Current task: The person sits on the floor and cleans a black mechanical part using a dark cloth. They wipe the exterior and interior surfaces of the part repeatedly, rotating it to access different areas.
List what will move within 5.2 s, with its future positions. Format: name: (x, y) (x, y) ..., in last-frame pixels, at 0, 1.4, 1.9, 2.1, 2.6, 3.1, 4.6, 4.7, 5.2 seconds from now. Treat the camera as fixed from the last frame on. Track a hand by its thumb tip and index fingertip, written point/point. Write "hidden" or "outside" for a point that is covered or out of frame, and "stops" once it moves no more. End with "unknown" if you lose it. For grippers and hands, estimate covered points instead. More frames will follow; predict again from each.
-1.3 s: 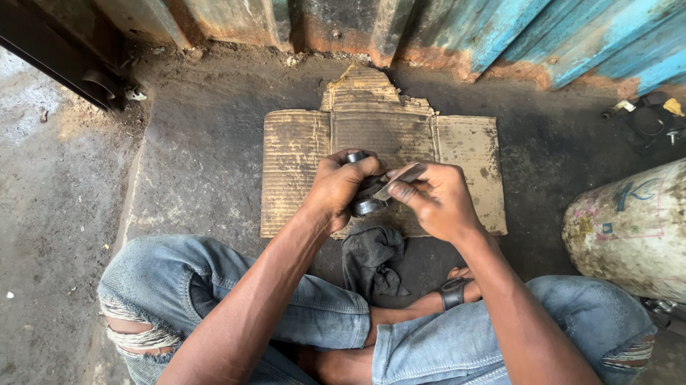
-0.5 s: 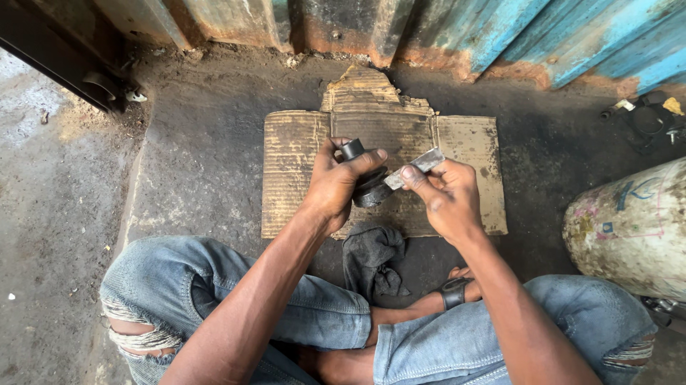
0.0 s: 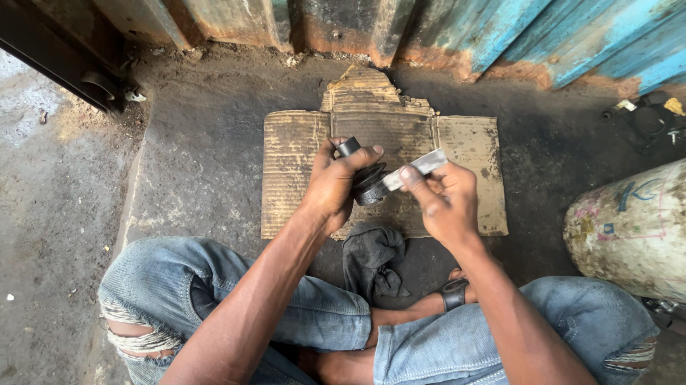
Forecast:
black ribbed rubber boot: (366, 176) (374, 183) (378, 183) (377, 183) (374, 186) stops
flat metal scraper blade: (415, 170) (416, 172) (416, 174) (416, 174) (408, 178) (404, 189) (414, 180) (423, 172) (400, 185)
left hand: (377, 151)/(353, 142) (368, 158)/(375, 152) (371, 155)/(380, 150) (369, 155)/(377, 149) (377, 162)/(376, 157) (384, 169)/(381, 165) (384, 161)/(383, 161) (378, 155)/(383, 153) (388, 169)/(384, 159)
right hand: (406, 172)/(405, 173) (419, 170)/(415, 165) (423, 172)/(418, 166) (422, 169)/(420, 166) (407, 174)/(408, 169) (401, 195)/(402, 187) (409, 173)/(406, 171) (427, 169)/(423, 164) (402, 185)/(404, 182)

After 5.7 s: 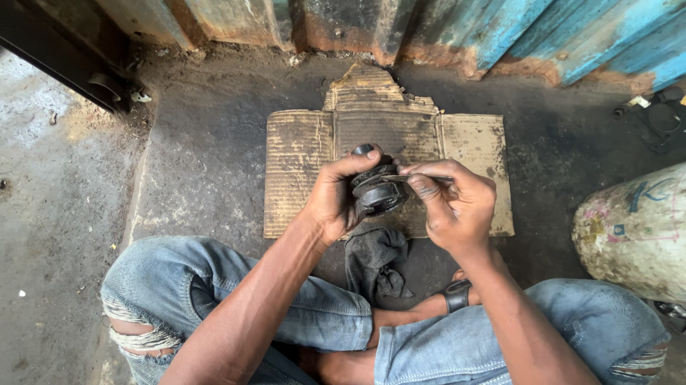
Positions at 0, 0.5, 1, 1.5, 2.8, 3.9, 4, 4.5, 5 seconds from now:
flat metal scraper blade: (414, 179) (423, 174) (401, 188) (399, 180) (403, 187) (416, 178) (410, 181) (409, 181) (398, 186)
left hand: (373, 153)/(386, 155) (381, 158)/(382, 153) (388, 171)/(373, 155) (384, 154)/(376, 155) (392, 164)/(374, 152) (375, 156)/(378, 151) (378, 160)/(377, 154) (374, 153)/(375, 154) (383, 163)/(362, 156)
right hand: (413, 177)/(413, 171) (424, 170)/(425, 169) (396, 185)/(396, 184) (400, 179)/(402, 175) (404, 185)/(402, 180) (412, 176)/(416, 174) (405, 179)/(408, 178) (404, 179)/(407, 177) (389, 184)/(393, 184)

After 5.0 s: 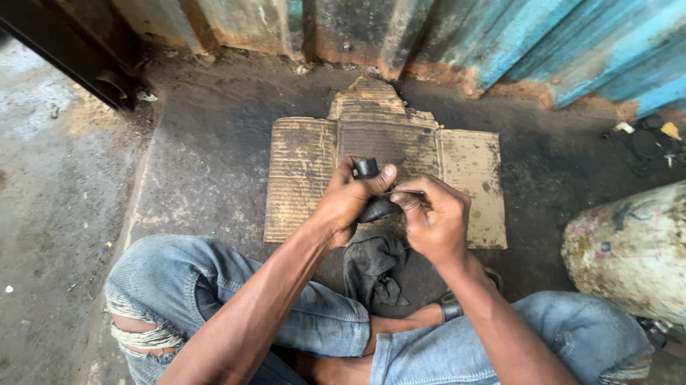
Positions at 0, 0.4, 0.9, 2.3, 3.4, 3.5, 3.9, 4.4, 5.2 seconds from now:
black ribbed rubber boot: (374, 197) (382, 190) (378, 194) (384, 183) (374, 179) (358, 170) (367, 175) (377, 182) (383, 179)
flat metal scraper blade: (405, 192) (423, 186) (409, 194) (432, 188) (407, 216) (405, 215) (423, 185) (426, 186) (423, 191)
left hand: (392, 170)/(369, 162) (381, 153)/(393, 165) (390, 165)/(386, 165) (401, 185)/(389, 161) (359, 134)/(381, 152) (336, 131)/(359, 146) (373, 172)/(359, 144) (397, 182)/(384, 159) (407, 184)/(396, 168)
right hand: (397, 190)/(400, 190) (420, 184)/(423, 181) (404, 191)/(403, 190) (420, 182)/(424, 190) (391, 209)/(392, 192) (394, 210)/(391, 195) (424, 180)/(416, 176) (422, 178)/(419, 185) (420, 184)/(418, 188)

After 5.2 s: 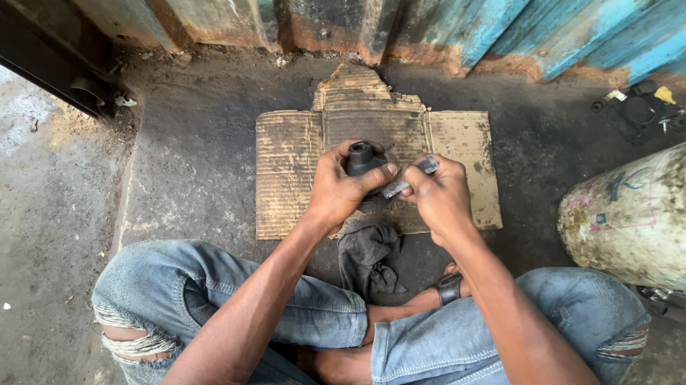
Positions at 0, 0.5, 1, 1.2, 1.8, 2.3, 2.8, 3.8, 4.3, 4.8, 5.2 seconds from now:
black ribbed rubber boot: (367, 168) (360, 167) (363, 175) (363, 176) (366, 181) (367, 188) (369, 175) (366, 185) (361, 194) stops
flat metal scraper blade: (409, 178) (398, 179) (410, 172) (411, 167) (402, 173) (394, 181) (408, 168) (401, 174) (393, 188) (391, 179) (398, 178)
left hand: (391, 172)/(380, 156) (387, 161)/(373, 151) (382, 160)/(372, 151) (368, 148)/(367, 156) (369, 149)/(374, 156) (382, 158)/(376, 161) (370, 149)/(374, 152) (368, 147)/(375, 163) (373, 159)/(352, 170) (371, 156)/(362, 162) (371, 150)/(378, 168)
right hand: (405, 171)/(404, 175) (398, 177)/(398, 180) (404, 165)/(404, 171) (405, 160)/(404, 169) (394, 173)/(394, 170) (385, 184)/(386, 182) (408, 166)/(406, 163) (400, 175)/(396, 169) (379, 188)/(377, 185) (382, 178)/(383, 172) (393, 178)/(392, 174)

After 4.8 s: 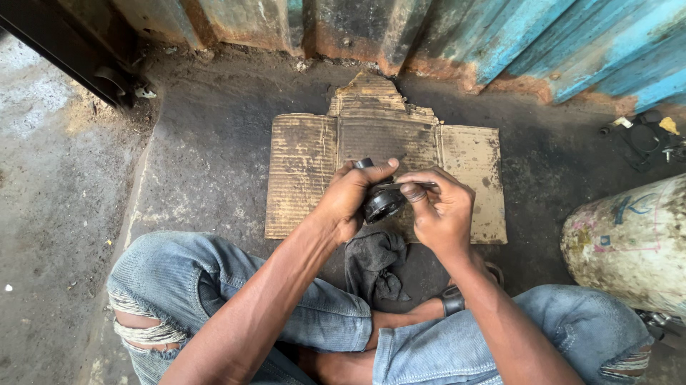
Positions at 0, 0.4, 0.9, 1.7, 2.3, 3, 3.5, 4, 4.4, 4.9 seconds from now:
black ribbed rubber boot: (379, 195) (380, 196) (374, 199) (377, 207) (375, 201) (374, 202) (366, 164) (353, 175) (342, 168) (386, 191)
flat metal scraper blade: (407, 186) (414, 187) (396, 191) (394, 197) (403, 194) (431, 175) (448, 163) (421, 212) stops
dark grey cloth rag: (375, 265) (375, 265) (375, 265) (375, 265) (375, 265) (375, 265) (375, 265) (375, 266) (370, 201) (411, 199)
left hand: (390, 163)/(378, 167) (390, 156)/(395, 174) (390, 167)/(384, 169) (389, 183)/(395, 180) (387, 168)/(391, 178) (389, 173)/(390, 180) (371, 173)/(355, 156) (353, 153)/(343, 149) (361, 163)/(349, 161) (405, 205)/(396, 183)
right hand: (401, 184)/(401, 179) (410, 186)/(409, 181) (392, 190)/(391, 184) (389, 198)/(388, 193) (390, 194)/(391, 190) (389, 198)/(382, 199) (446, 168)/(443, 156) (375, 251)/(360, 230) (382, 206)/(390, 177) (418, 180)/(412, 159)

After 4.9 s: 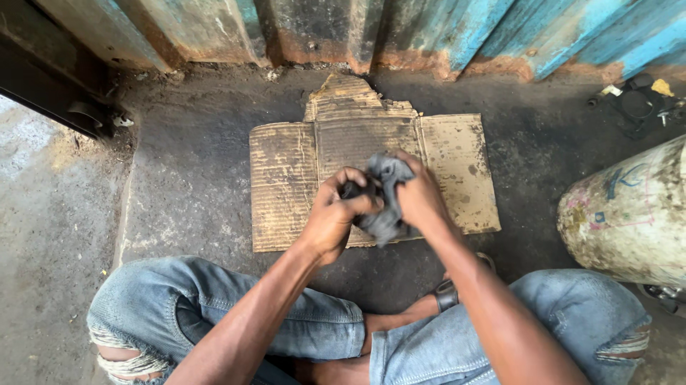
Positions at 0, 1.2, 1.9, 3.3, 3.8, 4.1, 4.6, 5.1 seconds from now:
black ribbed rubber boot: (357, 194) (334, 193) (320, 191) hidden hidden (349, 192) (349, 183) (352, 195)
dark grey cloth rag: (387, 197) (441, 159) (338, 198) (365, 203) (371, 239) (368, 227) (387, 192) (371, 214)
left hand: (377, 205)/(366, 184) (322, 175)/(320, 161) (317, 172)/(323, 168) (339, 179)/(348, 187) (361, 196)/(359, 189) (350, 186)/(352, 182) (322, 165)/(328, 167) (356, 191)/(351, 189)
right hand: (393, 177)/(384, 156) (447, 134)/(429, 128) (339, 216)/(338, 195) (362, 203)/(369, 179) (384, 181)/(370, 184) (388, 177)/(371, 179) (409, 164)/(391, 161) (378, 169)/(369, 175)

